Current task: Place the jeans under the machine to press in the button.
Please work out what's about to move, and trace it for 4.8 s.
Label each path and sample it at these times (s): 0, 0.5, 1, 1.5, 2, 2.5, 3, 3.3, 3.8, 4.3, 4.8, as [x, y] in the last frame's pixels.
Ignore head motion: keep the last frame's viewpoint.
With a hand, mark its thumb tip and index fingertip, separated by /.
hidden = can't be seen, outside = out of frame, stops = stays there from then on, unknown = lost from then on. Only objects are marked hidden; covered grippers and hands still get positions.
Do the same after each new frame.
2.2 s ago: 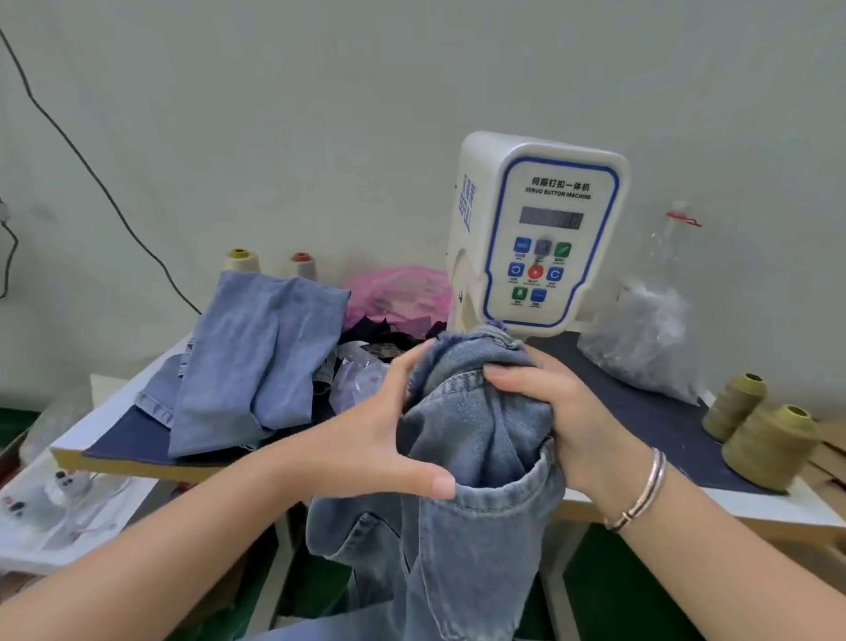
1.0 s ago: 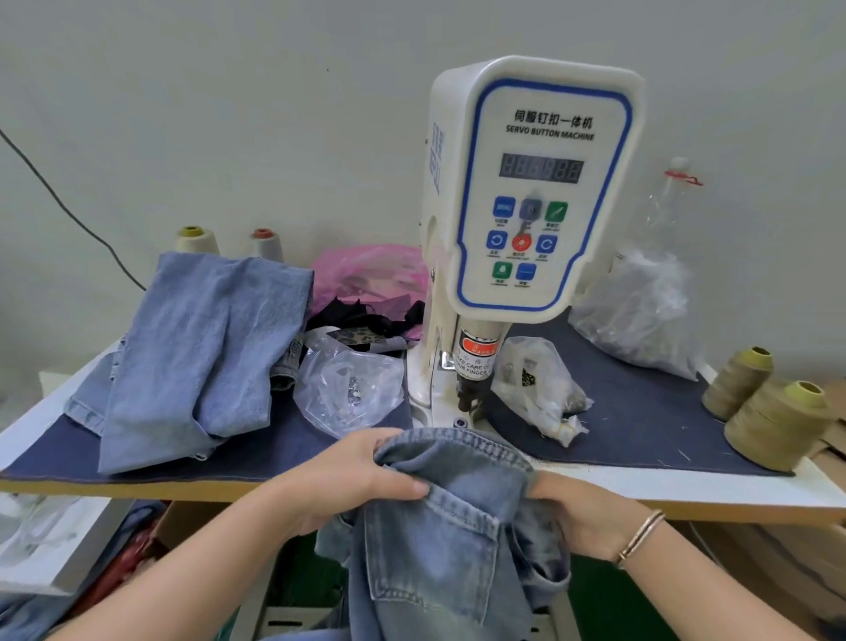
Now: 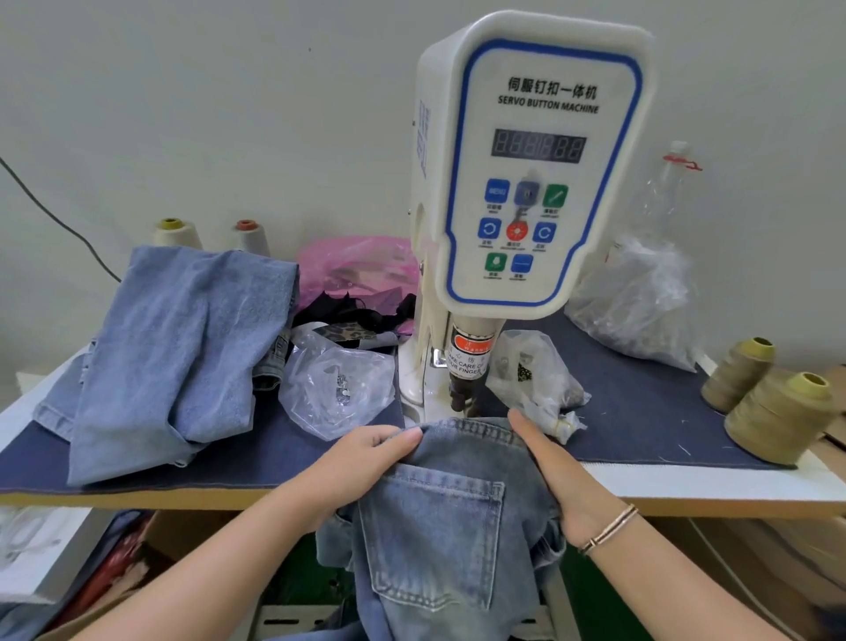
blue denim jeans with back pocket: [439, 531] [420, 502] [416, 500] [414, 496] [412, 500] [411, 501] [411, 501] [411, 500] [430, 519] [445, 513] [405, 526]
left hand: [424, 428]/[392, 462] [398, 373]/[398, 404] [405, 414]/[406, 401] [399, 413]/[400, 396] [399, 411]/[400, 396] [399, 411]/[400, 395] [398, 411]/[400, 396] [398, 411]/[399, 396] [418, 433]/[399, 450] [429, 464]/[430, 456] [378, 462]/[352, 464]
right hand: [496, 417]/[469, 440] [464, 378]/[459, 394] [470, 410]/[472, 386] [471, 408]/[472, 386] [470, 410]/[473, 387] [471, 409]/[473, 386] [470, 409]/[473, 388] [472, 409]/[473, 386] [482, 452]/[475, 458] [480, 435]/[512, 464] [537, 363]/[522, 370]

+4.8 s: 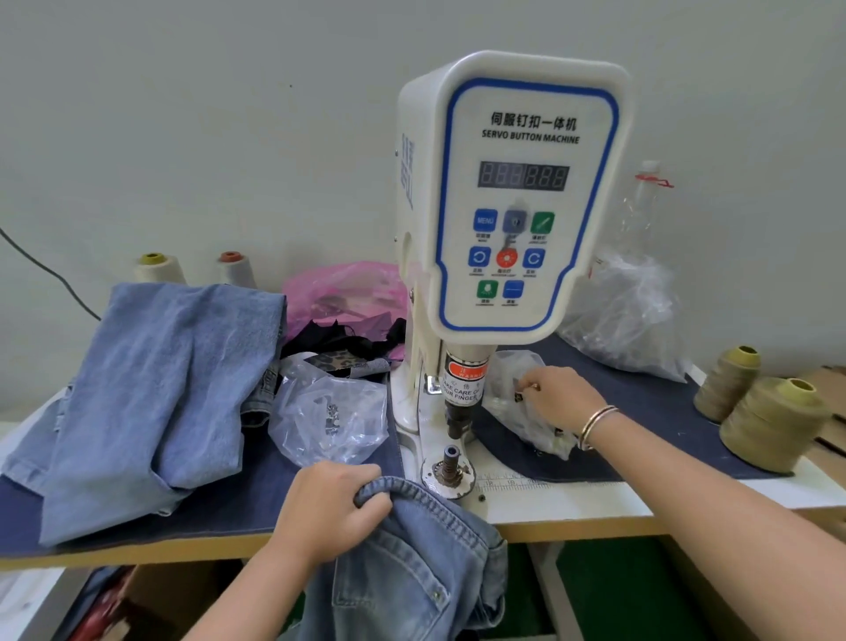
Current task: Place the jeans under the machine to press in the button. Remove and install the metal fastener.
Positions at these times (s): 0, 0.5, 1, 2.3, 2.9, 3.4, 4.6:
blue denim jeans with back pocket: [407, 566] [402, 570] [400, 575] [394, 580] [389, 581] [390, 577] [385, 574]
left hand: [375, 498]/[348, 502] [377, 483]/[350, 495] [375, 481]/[351, 495] [376, 481]/[350, 494] [377, 479]/[352, 494] [380, 479]/[357, 497] [384, 482]/[356, 497]
right hand: [531, 383]/[516, 390] [508, 403]/[527, 389] [528, 390]/[527, 402] [452, 434]/[445, 443] [453, 447]/[431, 439] [353, 406]/[347, 411] [335, 395]/[334, 396]

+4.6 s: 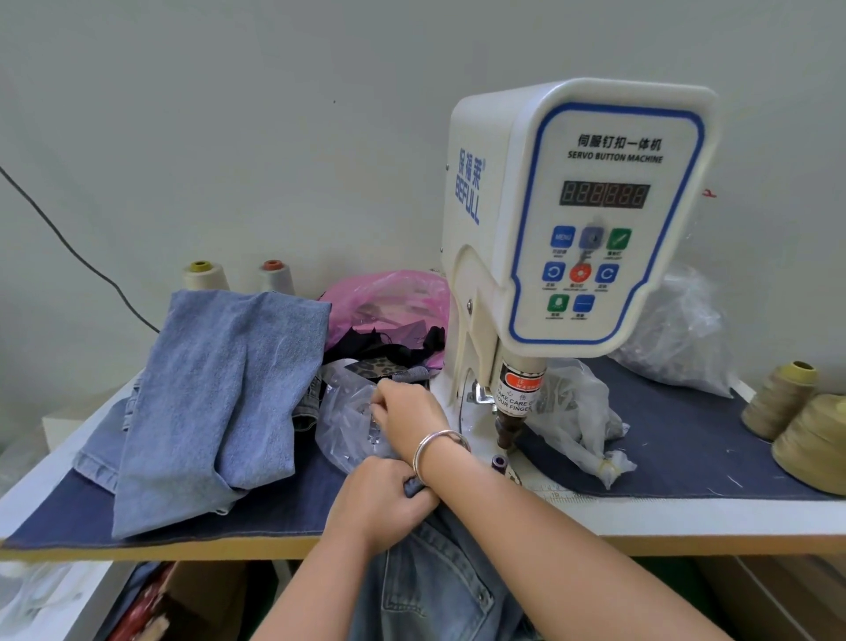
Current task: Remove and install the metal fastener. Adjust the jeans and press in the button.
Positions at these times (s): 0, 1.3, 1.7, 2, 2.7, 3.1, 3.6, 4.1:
blue denim jeans with back pocket: [434, 582] [447, 579] [447, 581] [449, 582] [489, 550] [488, 539] [491, 542] [492, 548]
left hand: [430, 489]/[403, 503] [423, 489]/[397, 498] [423, 489]/[397, 500] [459, 480]/[436, 502] [459, 500]/[466, 495] [473, 457]/[472, 430] [472, 455]/[471, 433] [482, 450]/[471, 432]
right hand: [378, 401]/[377, 403] [498, 455]/[497, 463] [502, 460]/[490, 454] [497, 526]/[499, 471] [536, 465]/[514, 450] [530, 436]/[526, 424] [535, 468]/[527, 409] [544, 457]/[535, 407]

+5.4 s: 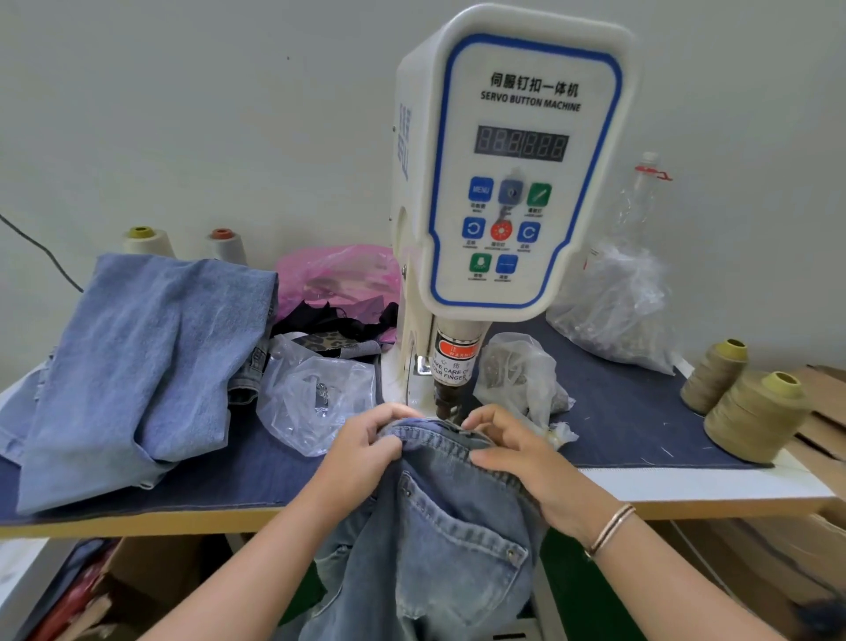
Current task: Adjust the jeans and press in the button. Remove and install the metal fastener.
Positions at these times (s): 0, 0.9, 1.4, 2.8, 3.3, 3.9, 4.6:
blue denim jeans with back pocket: [430, 535] [407, 545] [412, 542] [406, 555] [392, 571] [390, 559] [390, 567]
left hand: [396, 450]/[429, 432] [371, 452]/[381, 464] [370, 452]/[384, 465] [371, 449]/[378, 466] [379, 453]/[385, 461] [367, 445]/[370, 459] [379, 452]/[363, 469]
right hand: [466, 460]/[460, 438] [493, 365]/[498, 378] [505, 406]/[524, 393] [443, 418]/[435, 423] [359, 410]/[335, 417] [336, 380]/[330, 376] [328, 392]/[316, 394]

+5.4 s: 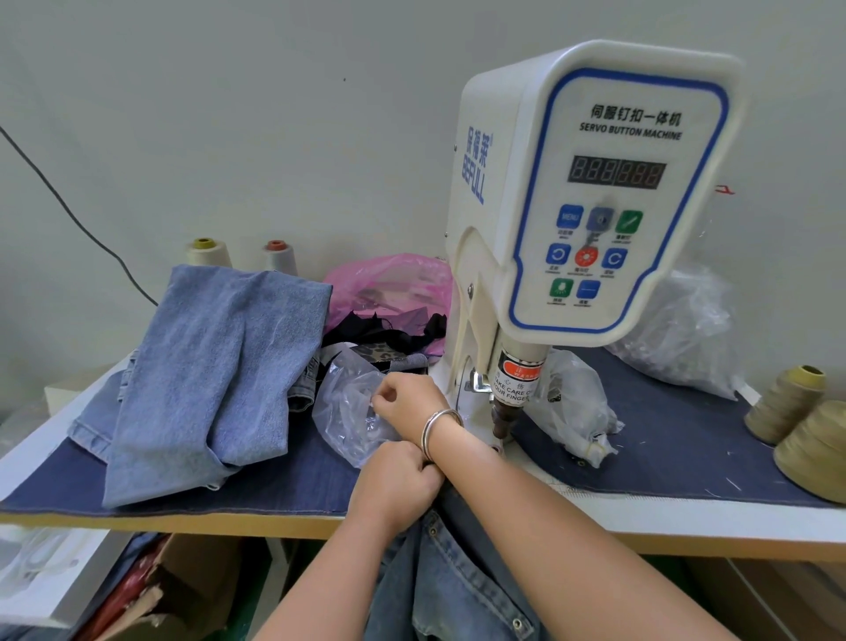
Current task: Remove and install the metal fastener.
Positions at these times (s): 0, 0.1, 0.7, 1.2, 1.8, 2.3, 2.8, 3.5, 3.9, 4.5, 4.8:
blue denim jeans with back pocket: [447, 584] [446, 585] [446, 584] [447, 583] [444, 582] [443, 582] [444, 582] [464, 582] [463, 577] [454, 546] [437, 552]
left hand: [430, 469]/[412, 483] [431, 470]/[413, 485] [430, 472]/[412, 484] [433, 472]/[412, 484] [432, 470]/[410, 484] [433, 469]/[408, 483] [433, 469]/[412, 482] [428, 470]/[437, 487] [428, 469]/[442, 487] [426, 444]/[458, 430] [417, 441]/[442, 422]
right hand: [377, 398]/[376, 405] [379, 398]/[382, 406] [389, 406]/[386, 416] [377, 409]/[366, 414] [373, 407]/[366, 409] [384, 397]/[382, 405] [372, 404]/[367, 408] [507, 447]/[502, 449] [489, 441]/[495, 447] [497, 537]/[494, 483] [479, 574]/[478, 520]

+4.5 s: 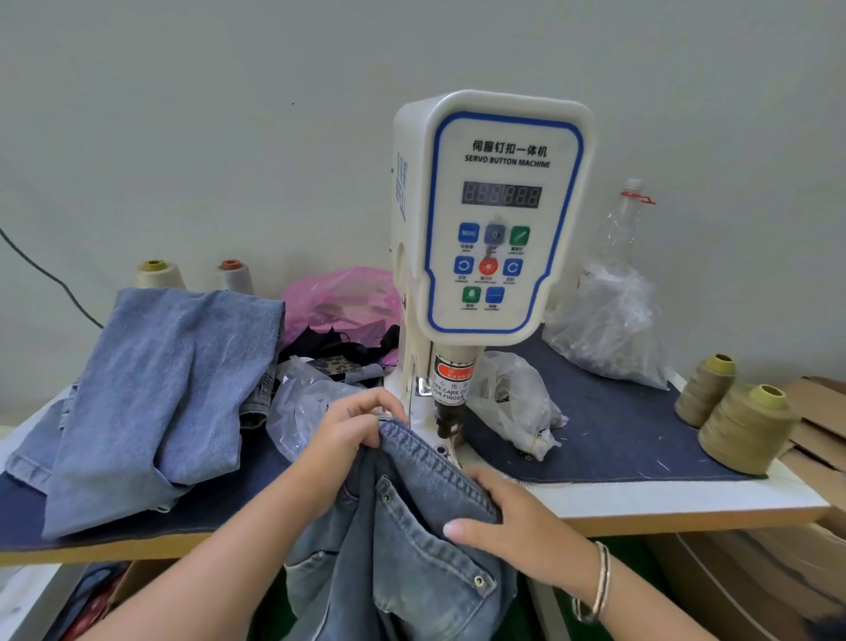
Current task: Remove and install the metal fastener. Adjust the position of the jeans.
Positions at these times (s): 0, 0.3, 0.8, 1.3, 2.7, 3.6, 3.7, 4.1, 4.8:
blue denim jeans with back pocket: [399, 542] [384, 549] [424, 571] [438, 556] [424, 558] [401, 568] [403, 568] [408, 575] [406, 577]
left hand: [371, 448]/[400, 432] [363, 446]/[386, 426] [400, 491]/[424, 485] [428, 510]/[423, 516] [411, 453]/[392, 480] [410, 453]/[381, 481] stops
right hand: [439, 530]/[439, 480] [423, 566]/[425, 516] [445, 488]/[439, 499] [462, 454]/[454, 460] [450, 469]/[458, 460] [483, 430]/[500, 399] [485, 420]/[517, 400] [505, 383]/[499, 393] [519, 395]/[520, 416]

